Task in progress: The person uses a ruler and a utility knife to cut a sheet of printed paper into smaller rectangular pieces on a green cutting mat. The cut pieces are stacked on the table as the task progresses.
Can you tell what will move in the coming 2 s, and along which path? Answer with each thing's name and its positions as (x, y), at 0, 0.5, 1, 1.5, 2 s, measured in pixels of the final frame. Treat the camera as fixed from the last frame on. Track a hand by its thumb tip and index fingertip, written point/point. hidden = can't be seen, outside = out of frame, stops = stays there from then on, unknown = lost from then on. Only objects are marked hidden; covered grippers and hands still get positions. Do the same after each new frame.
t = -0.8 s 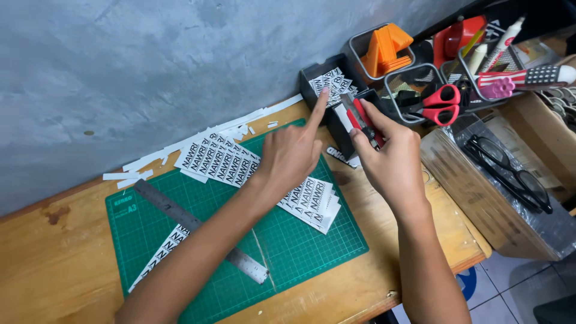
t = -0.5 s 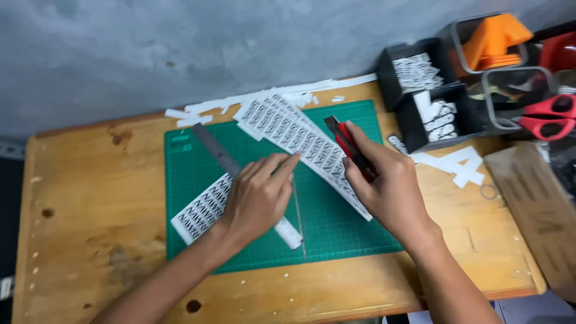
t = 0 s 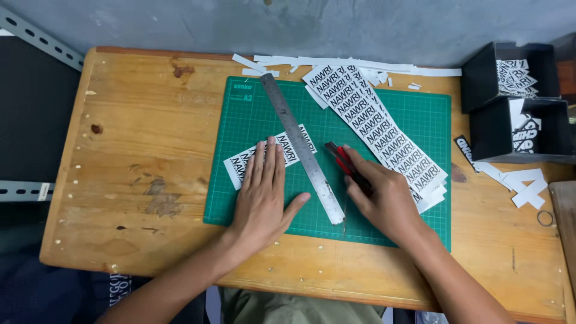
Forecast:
steel ruler: (302, 149) (302, 149) (295, 151) (295, 151) (293, 143)
left hand: (310, 193)/(281, 148) (316, 186)/(303, 144) (308, 182)/(294, 151) (307, 181)/(294, 152) (315, 175)/(289, 135)
right hand: (349, 179)/(344, 147) (347, 179)/(343, 149) (346, 184)/(337, 158) (348, 183)/(339, 156) (340, 187)/(337, 158)

